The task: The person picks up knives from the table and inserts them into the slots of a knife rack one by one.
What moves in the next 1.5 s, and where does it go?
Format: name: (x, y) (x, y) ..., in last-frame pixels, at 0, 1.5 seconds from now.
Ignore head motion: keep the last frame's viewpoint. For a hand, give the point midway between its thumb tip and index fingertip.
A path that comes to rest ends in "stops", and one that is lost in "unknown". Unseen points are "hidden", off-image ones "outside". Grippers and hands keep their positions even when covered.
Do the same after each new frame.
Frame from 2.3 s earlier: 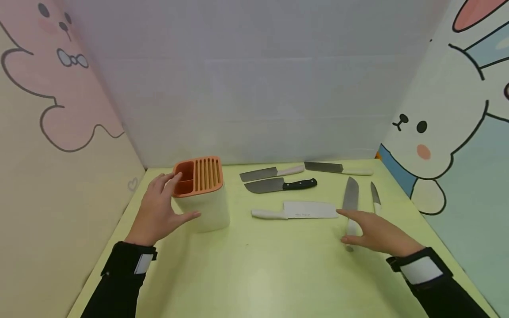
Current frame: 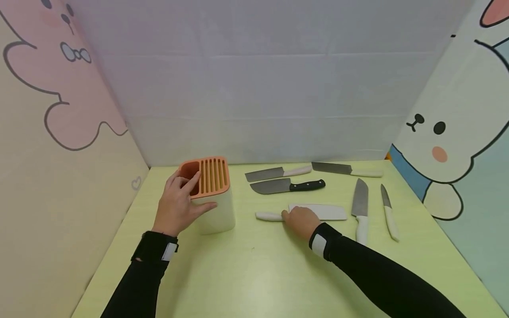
all-white cleaver knife: (301, 209) (294, 183)
right hand: (291, 218) (286, 189)

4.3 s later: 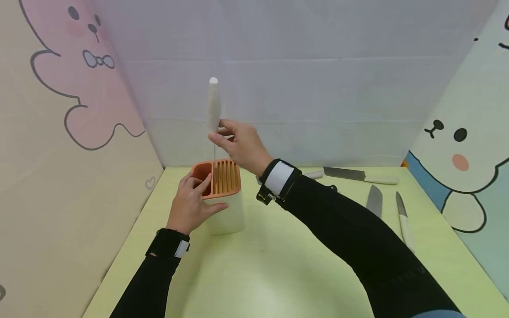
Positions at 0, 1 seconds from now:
all-white cleaver knife: (214, 137) (210, 151)
right hand: (209, 132) (205, 153)

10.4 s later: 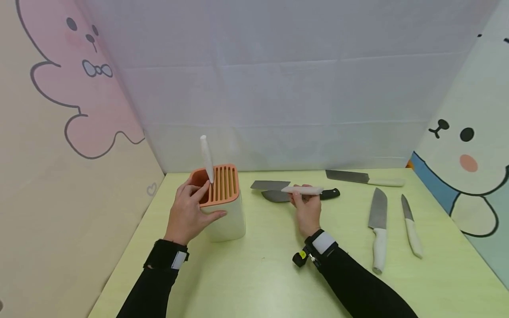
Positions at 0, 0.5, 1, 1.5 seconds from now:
square-tipped knife with pale pink handle: (285, 187) (301, 188) (308, 194) (318, 200)
right hand: (298, 188) (321, 177) (325, 174) (328, 174)

